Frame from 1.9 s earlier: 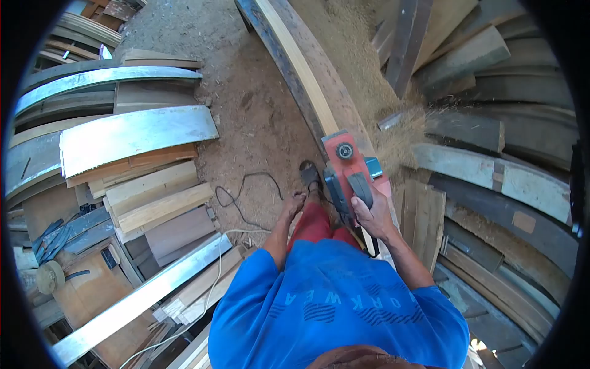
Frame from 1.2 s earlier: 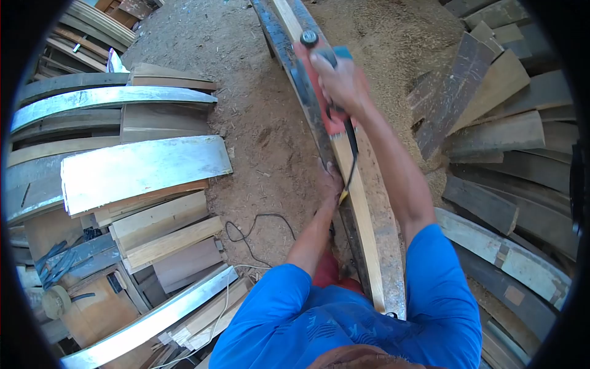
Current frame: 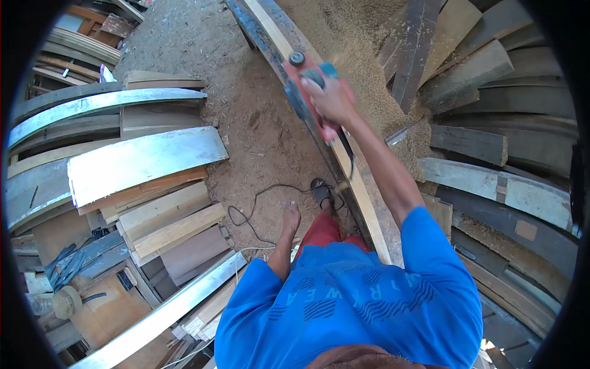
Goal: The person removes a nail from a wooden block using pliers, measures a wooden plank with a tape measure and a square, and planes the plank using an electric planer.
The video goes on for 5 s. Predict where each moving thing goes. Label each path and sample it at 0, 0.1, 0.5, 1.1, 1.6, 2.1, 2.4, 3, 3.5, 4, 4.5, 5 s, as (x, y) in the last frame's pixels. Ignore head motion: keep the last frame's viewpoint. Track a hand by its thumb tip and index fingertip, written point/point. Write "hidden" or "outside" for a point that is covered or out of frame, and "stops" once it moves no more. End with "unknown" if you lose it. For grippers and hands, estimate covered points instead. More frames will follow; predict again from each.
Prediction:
red and teal electric planer: (313, 94) (313, 84) (402, 200) (418, 303) (415, 329) (395, 357) (402, 364) (422, 349) (426, 342) (410, 316) (410, 306) (410, 306)
long pale wooden plank: (339, 152) (339, 152) (339, 152) (377, 236) (374, 231) (387, 281) (386, 280) (401, 307) (391, 306) outside outside outside
left hand: (294, 202)/(293, 202) (296, 195)/(296, 193) (331, 167)/(321, 153) (377, 244)/(368, 228) (375, 234)/(363, 216) (383, 289)/(396, 281) (383, 290)/(395, 281) (407, 321)/(398, 309) (397, 320)/(392, 314) (381, 368)/(382, 355) outside outside
right hand: (305, 85)/(311, 92) (302, 73)/(307, 83) (413, 206)/(405, 203) (428, 310)/(424, 298) (423, 336)/(418, 331) (403, 364)/(397, 360) outside/(406, 365) (428, 351)/(426, 350) (428, 346)/(426, 344) (410, 322)/(408, 319) outside/(410, 366) outside

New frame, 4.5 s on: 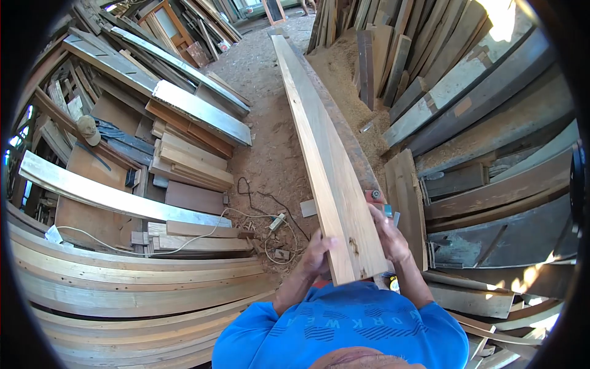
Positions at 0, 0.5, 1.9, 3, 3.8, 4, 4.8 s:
red and teal electric planer: (378, 203) (378, 203) (372, 212) (385, 199) (334, 134) (322, 112) (332, 127)
long pale wooden plank: (316, 138) (301, 114) (313, 154) (334, 126) (314, 98) (306, 84) (312, 95)
left hand: (335, 240)/(346, 224) (236, 181)/(285, 149) (345, 263)/(331, 248) (372, 288)/(378, 280) (326, 197)/(328, 199) (360, 199)/(356, 197) (360, 201)/(350, 195)
right hand: (383, 219)/(370, 202) (415, 167)/(349, 135) (369, 219)/(373, 216) (393, 213)/(392, 198) (333, 128)/(336, 136) (320, 103)/(322, 111) (331, 129)/(333, 134)

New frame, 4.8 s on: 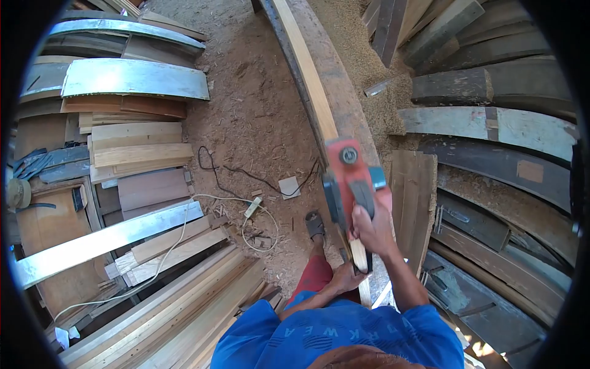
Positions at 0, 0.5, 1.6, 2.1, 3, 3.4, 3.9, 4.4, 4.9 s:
red and teal electric planer: (355, 189) (303, 64) (336, 152) (335, 160) (351, 225) (371, 258) (395, 324) (377, 334) (373, 296)
long pale wooden plank: (318, 101) (319, 120) (322, 109) (352, 238) (339, 180) (339, 180) (366, 285) (369, 290) (369, 280)
left hand: (369, 275)/(355, 251) (368, 270)/(346, 243) (366, 292)/(357, 273) (366, 295)/(362, 283) (333, 292)/(325, 280) (325, 287)/(315, 273) (352, 297)/(356, 288) (346, 297)/(355, 293) (334, 300)/(337, 292)
right hand: (356, 208)/(354, 207) (296, 39)/(305, 60) (339, 146)/(338, 158) (334, 132)/(337, 152) (350, 220)/(350, 225) (393, 248)/(377, 239) (397, 329)/(391, 323) (375, 349)/(379, 332) (371, 296)/(371, 294)

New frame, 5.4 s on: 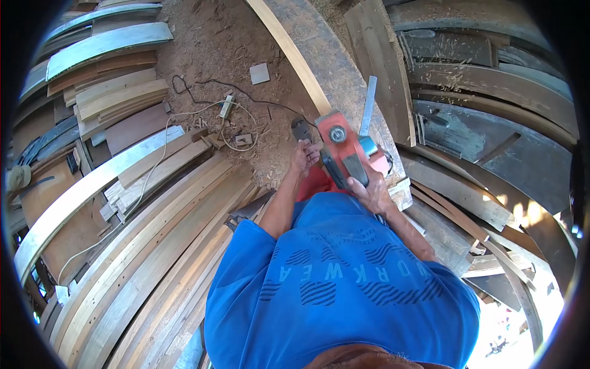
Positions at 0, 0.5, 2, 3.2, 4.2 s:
red and teal electric planer: (348, 155) (351, 104) (367, 171) (366, 166) (375, 166)
long pale wooden plank: (290, 54) (275, 34) hidden hidden hidden
left hand: (300, 140)/(309, 139) (308, 116)/(313, 117) unknown
right hand: (350, 180)/(353, 161) (355, 90)/(350, 99) (348, 106)/(355, 122) (351, 108)/(356, 122) (351, 113)/(357, 126)

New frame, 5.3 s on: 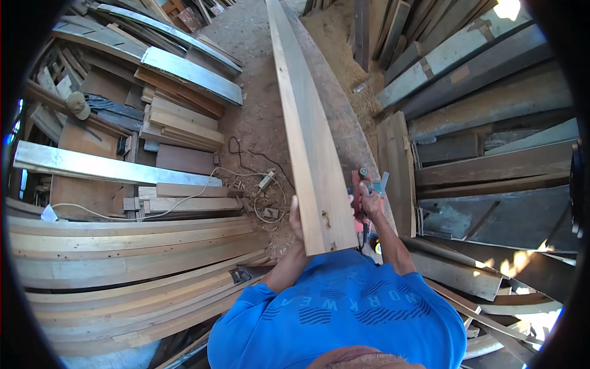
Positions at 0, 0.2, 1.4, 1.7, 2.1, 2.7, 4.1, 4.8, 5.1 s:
long pale wooden plank: (302, 115) (286, 126) (269, 132) (268, 132) (246, 134) (246, 134) (246, 134) (277, 117) (274, 113)
yellow and black tape measure: (376, 244) (382, 242) (401, 232) (391, 197) (250, 183) (265, 150) (296, 141) (321, 140) (313, 132)
left hand: (293, 197)/(336, 187) (269, 203)/(314, 194) (277, 224)/(289, 216) (273, 204)/(281, 192) (270, 184)/(269, 173) (242, 161)/(244, 162) (254, 153)/(254, 154) (265, 93)/(265, 100) (260, 94)/(259, 93)
right hand: (360, 185)/(361, 197) (355, 174)/(354, 185) (395, 230)/(399, 230) (413, 188)/(400, 184) (294, 191)/(298, 161) (314, 157)/(302, 140) (326, 157)/(319, 142) (338, 161)/(337, 147) (334, 152)/(332, 139)

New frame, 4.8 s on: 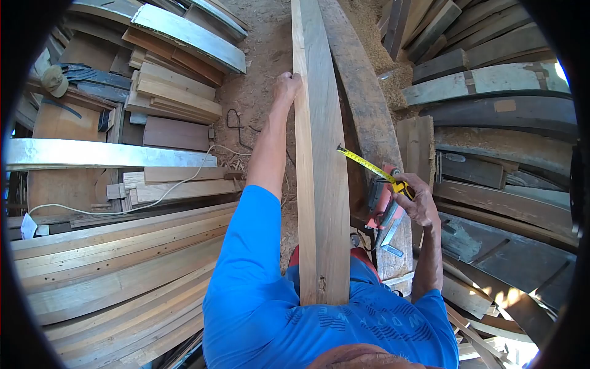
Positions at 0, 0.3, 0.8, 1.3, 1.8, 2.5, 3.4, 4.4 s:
long pale wooden plank: (318, 115) (318, 112) (315, 111) (315, 108) (312, 112) (311, 130) (311, 130) (350, 189)
yellow and black tape measure: (402, 187) (400, 178) (390, 169) (387, 162) (377, 158) (349, 121) (352, 122) (388, 280)
left hand: (296, 74)/(293, 82) (292, 75)/(288, 73) (302, 81)/(297, 76) (296, 78)/(298, 85) (295, 80)/(299, 85) (279, 121)/(281, 120) (285, 116)/(285, 118) (312, 259)/(352, 242)
right hand: (398, 197)/(397, 178) (396, 187)/(395, 168) (386, 179)/(385, 160) (383, 171)/(384, 151) (375, 167)/(375, 148) (349, 129)/(344, 111) (353, 130)/(347, 110) (389, 262)/(401, 249)

